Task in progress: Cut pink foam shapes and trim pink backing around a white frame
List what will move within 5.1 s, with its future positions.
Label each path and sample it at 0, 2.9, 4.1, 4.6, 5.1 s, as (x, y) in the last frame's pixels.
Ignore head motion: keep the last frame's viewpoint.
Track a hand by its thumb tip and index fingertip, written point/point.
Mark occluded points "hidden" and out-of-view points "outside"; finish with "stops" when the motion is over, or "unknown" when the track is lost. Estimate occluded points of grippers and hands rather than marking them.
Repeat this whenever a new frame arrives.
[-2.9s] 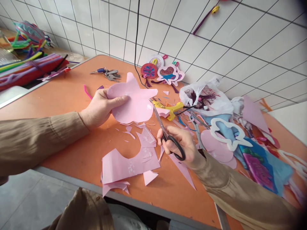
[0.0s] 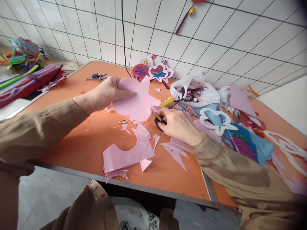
pink flower-shaped foam cutout: (136, 100) hidden hidden (136, 83) (137, 81)
black-handled scissors: (159, 118) hidden hidden (148, 59) (148, 53)
right hand: (159, 120)/(159, 115) (100, 181)/(83, 161) (184, 125)/(175, 118) (129, 124)/(128, 109) (176, 114)/(173, 114)

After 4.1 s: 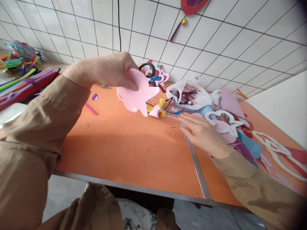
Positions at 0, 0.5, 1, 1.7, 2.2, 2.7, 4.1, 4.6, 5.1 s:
pink flower-shaped foam cutout: hidden (134, 89) (135, 87) (131, 83) (123, 66) (125, 70) (154, 123) (154, 124) (150, 121)
black-handled scissors: hidden (146, 68) (145, 63) (143, 60) (131, 33) (135, 39) (164, 98) (162, 107) (168, 101)
yellow hot glue gun: (158, 109) (158, 109) (158, 109) (139, 108) (124, 99) (108, 98) (113, 98) stops
small curled pink foam scrap: (155, 111) (155, 111) (155, 111) (147, 103) (126, 99) (101, 94) hidden (103, 96) (103, 96)
right hand: (179, 127)/(171, 120) (128, 127)/(126, 112) (172, 117)/(170, 116) (156, 99)/(153, 97) (146, 101)/(145, 104) (116, 111)/(109, 109) unknown

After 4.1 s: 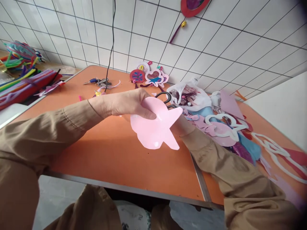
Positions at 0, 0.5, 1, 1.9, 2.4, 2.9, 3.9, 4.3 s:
pink flower-shaped foam cutout: (154, 125) (153, 125) (149, 122) (149, 118) (160, 110) (148, 124) (164, 102) (149, 114)
pink flower-shaped foam cutout: hidden hidden hidden hidden hidden hidden (143, 114) (134, 116)
black-handled scissors: (164, 100) (163, 109) (168, 103) hidden hidden (160, 109) stops
left hand: (158, 120)/(157, 119) (152, 121)/(149, 122) (151, 117)/(148, 117) (151, 121)/(146, 120) (148, 114)/(144, 116) (149, 119)/(147, 120) (143, 109)/(140, 114) (141, 101)/(142, 114)

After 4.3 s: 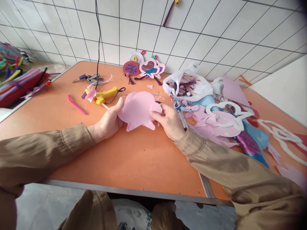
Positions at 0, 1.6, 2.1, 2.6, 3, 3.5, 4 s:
pink flower-shaped foam cutout: (143, 109) (106, 127) (110, 123) (108, 127) (87, 115) stops
pink flower-shaped foam cutout: (126, 112) (82, 127) (82, 127) (82, 127) (82, 127) (82, 127) hidden
small curled pink foam scrap: (91, 94) (91, 94) (91, 94) (91, 94) (90, 92) (107, 107) (134, 128)
left hand: (130, 95)/(134, 110) (86, 108)/(86, 105) (115, 130)/(122, 124) (115, 128)/(123, 118) (97, 94)/(92, 92) (89, 84)/(90, 88) (133, 127)/(127, 133)
right hand: (147, 112)/(152, 112) (147, 115)/(147, 114) (146, 116)/(146, 116) (144, 118)/(145, 118) (143, 119)/(144, 119) (143, 119)/(144, 120) (135, 132)/(131, 131)

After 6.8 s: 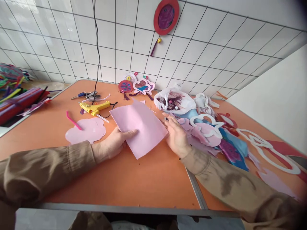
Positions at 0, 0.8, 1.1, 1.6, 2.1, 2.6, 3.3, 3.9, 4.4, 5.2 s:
squarish pink foam sheet: (140, 128) (149, 128) (149, 127) (148, 127) (150, 127) (145, 131) (140, 123) (146, 116) (143, 118) (142, 121)
left hand: (141, 129)/(140, 123) (137, 127)/(133, 138) (138, 129)/(134, 138) (136, 127)/(136, 136) (145, 138)/(144, 142) (139, 131)/(141, 132) (136, 123)/(136, 124) (142, 128)/(137, 137) (136, 125)/(137, 127) (132, 122)/(134, 124)
right hand: (166, 119)/(163, 117) (159, 126)/(161, 121) (159, 128)/(160, 126) (160, 127)/(163, 130) (161, 127)/(161, 127) (160, 129)/(162, 133) (160, 127)/(160, 132) (164, 122)/(166, 131) (163, 122)/(167, 131) (160, 125)/(164, 132)

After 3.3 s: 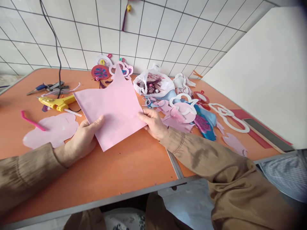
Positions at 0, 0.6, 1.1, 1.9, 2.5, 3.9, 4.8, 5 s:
squarish pink foam sheet: (113, 113) (117, 104) (116, 107) (116, 110) (118, 114) (112, 111) (114, 114) (113, 114)
white flower-shaped foam frame: (183, 105) (183, 105) (183, 105) (183, 105) (183, 105) (183, 105) (195, 86) (178, 94)
left hand: (108, 114)/(111, 115) (115, 118)/(111, 128) (109, 115)/(112, 118) (105, 113)/(109, 115) (104, 111)/(107, 116) (106, 114)/(109, 115) stops
right hand: (136, 113)/(138, 119) (140, 108)/(144, 116) (139, 108)/(145, 117) (137, 112)/(142, 118) (137, 113)/(140, 117) (138, 109)/(140, 117) (200, 77)/(204, 74) unknown

